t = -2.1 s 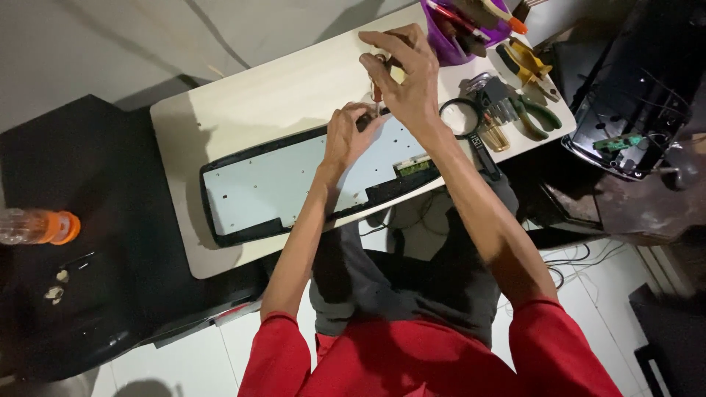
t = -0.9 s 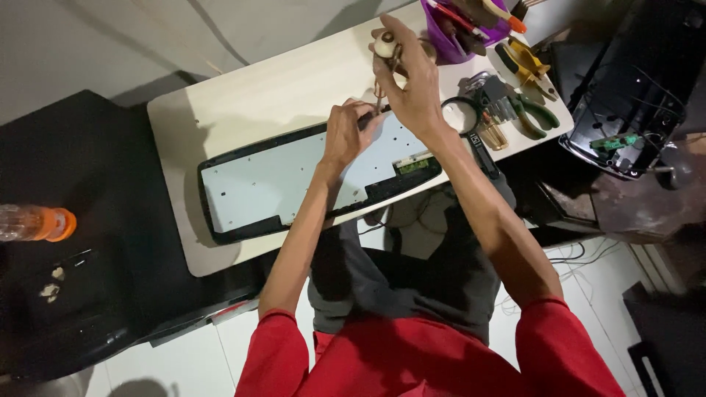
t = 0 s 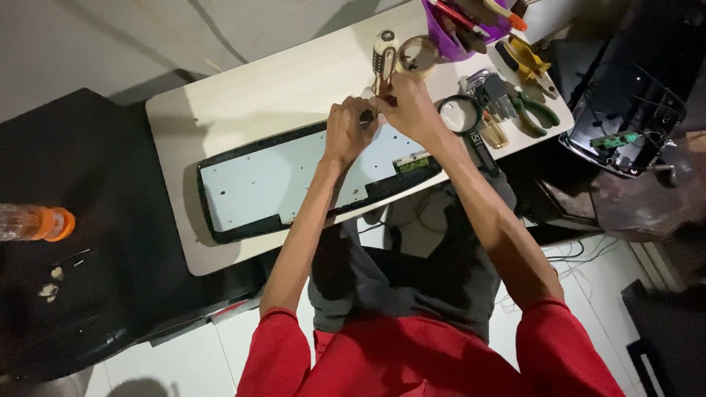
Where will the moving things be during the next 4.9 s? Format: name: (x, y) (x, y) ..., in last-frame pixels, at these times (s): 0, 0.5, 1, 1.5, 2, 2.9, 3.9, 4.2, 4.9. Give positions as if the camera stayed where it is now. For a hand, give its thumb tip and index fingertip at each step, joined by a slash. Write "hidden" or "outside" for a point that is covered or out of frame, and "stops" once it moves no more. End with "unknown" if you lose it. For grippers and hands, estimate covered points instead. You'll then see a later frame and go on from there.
screwdriver with cream and brown handle: (383, 66) (395, 67) (442, 51) (483, 60) (438, 74) (371, 93) (365, 96) (366, 103) (361, 103)
left hand: (385, 120)/(370, 117) (388, 116)/(375, 118) (403, 114)/(394, 114) (457, 112)/(451, 112) (349, 111)/(353, 102) (360, 143)/(362, 136) (362, 143)/(362, 135) (352, 147)/(356, 140) (362, 145)/(361, 137)
right hand: (374, 101)/(385, 99) (383, 99)/(384, 78) (419, 75)/(437, 45) (464, 73)/(482, 54) (419, 90)/(435, 65) (364, 122)/(369, 97) (357, 128)/(371, 101) (350, 128)/(370, 103) (359, 83)/(357, 91)

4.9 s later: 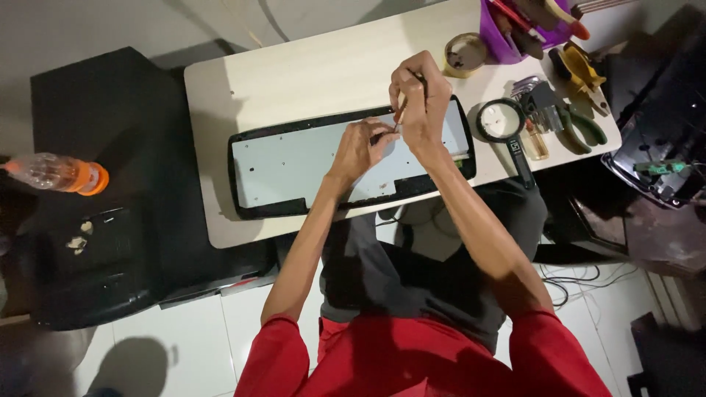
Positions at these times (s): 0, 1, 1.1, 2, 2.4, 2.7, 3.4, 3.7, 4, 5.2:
right hand: (406, 76)/(402, 83) (399, 51)/(398, 88) (399, 61)/(400, 91) (401, 60)/(407, 92) (379, 64)/(382, 61) (402, 70)/(393, 80) (378, 84)/(394, 50) (386, 85)/(385, 60) (384, 80)/(388, 55) (385, 97)/(394, 58)

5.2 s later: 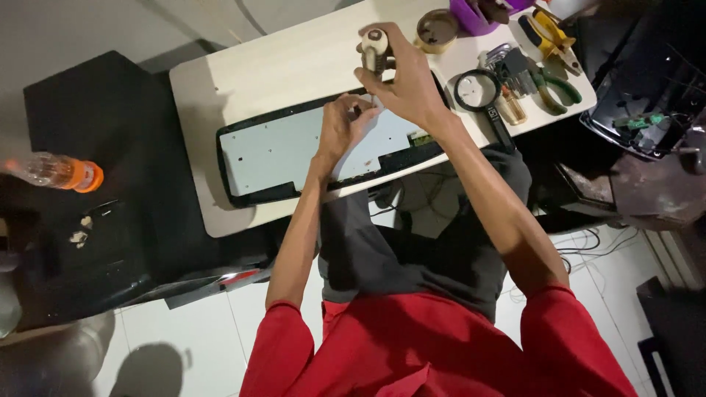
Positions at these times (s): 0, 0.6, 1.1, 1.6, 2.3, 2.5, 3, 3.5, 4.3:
screwdriver with cream and brown handle: (374, 61) (385, 61) (393, 53) (486, 40) (431, 48) (379, 51) (340, 62) (335, 63) (327, 62)
left hand: (379, 114)/(372, 115) (377, 124)/(370, 115) (378, 114)/(373, 111) (469, 97)/(464, 96) (335, 111)/(345, 96) (323, 121)/(324, 108) (329, 117)/(333, 110) (341, 110)/(334, 111) (336, 111)/(331, 111)
right hand: (360, 75)/(363, 33) (376, 89)/(382, 82) (378, 82)/(390, 78) (481, 28)/(491, 17) (411, 58)/(422, 56) (358, 75)/(367, 67) (324, 84)/(332, 74) (322, 87)/(333, 76) (306, 65)/(317, 25)

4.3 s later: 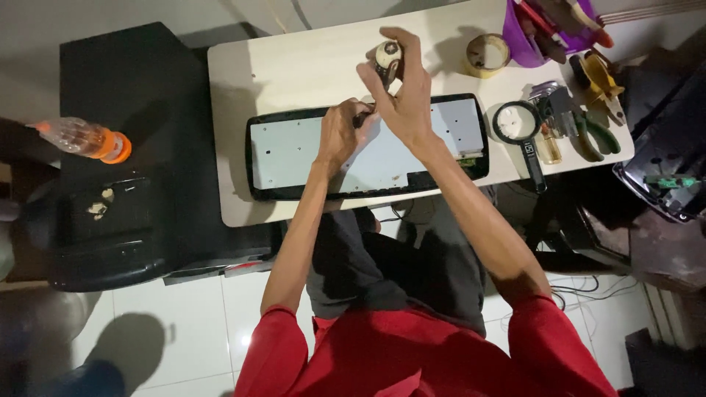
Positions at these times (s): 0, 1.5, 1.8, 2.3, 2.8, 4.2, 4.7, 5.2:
right hand: (362, 69)/(383, 31) (366, 36)/(374, 67) (372, 44)/(365, 64) (371, 32)/(362, 46) (363, 39)/(385, 71) (368, 60)/(368, 35) (357, 63)/(357, 45) (369, 62)/(378, 23)

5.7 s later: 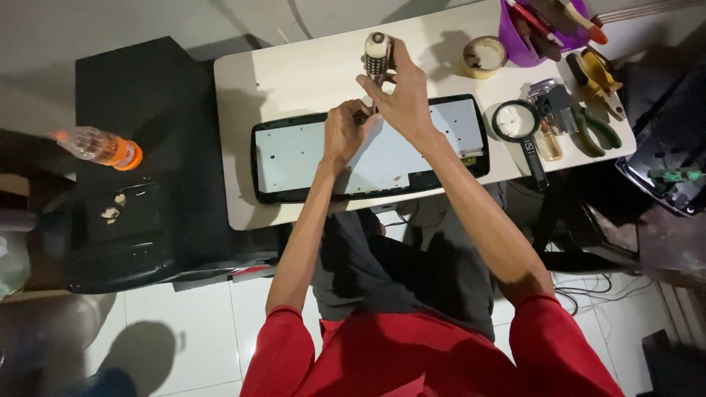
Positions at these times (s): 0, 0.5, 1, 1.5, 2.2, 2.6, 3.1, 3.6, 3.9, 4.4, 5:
screwdriver with cream and brown handle: (376, 66) (386, 69) (396, 69) (547, 72) (513, 83) (421, 83) (368, 88) (358, 89) (356, 91) (348, 93) (351, 96)
left hand: (380, 119)/(370, 122) (374, 123)/(369, 118) (374, 118)/(369, 114) (507, 135)/(497, 135) (416, 127)/(421, 119) (326, 137)/(334, 124) (348, 140)/(350, 130) (349, 142)/(351, 134) (346, 143)/(349, 134) (347, 142)/(344, 132) (356, 139)/(352, 134)
right hand: (359, 80)/(374, 41) (375, 95)/(379, 69) (375, 96)/(387, 85) (535, 62)/(548, 57) (493, 81)/(510, 65) (395, 98)/(408, 88) (345, 113)/(358, 109) (339, 117)/(352, 110) (336, 121)/(352, 114) (327, 92)/(340, 54) (348, 70)/(346, 83)

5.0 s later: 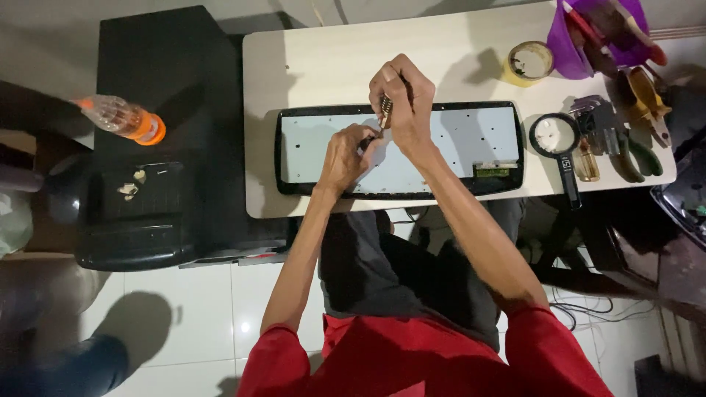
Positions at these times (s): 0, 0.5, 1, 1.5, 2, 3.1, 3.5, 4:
screwdriver with cream and brown handle: (386, 104) (389, 105) (386, 107) (388, 104) (384, 106) (368, 103) (380, 103) (380, 105)
right hand: (387, 77)/(382, 90) (383, 75)/(377, 76) (376, 71)/(380, 118) (374, 87)/(372, 77) (373, 76)/(375, 98) (356, 105)/(348, 74) (364, 91)/(368, 72) (359, 97)/(360, 81)

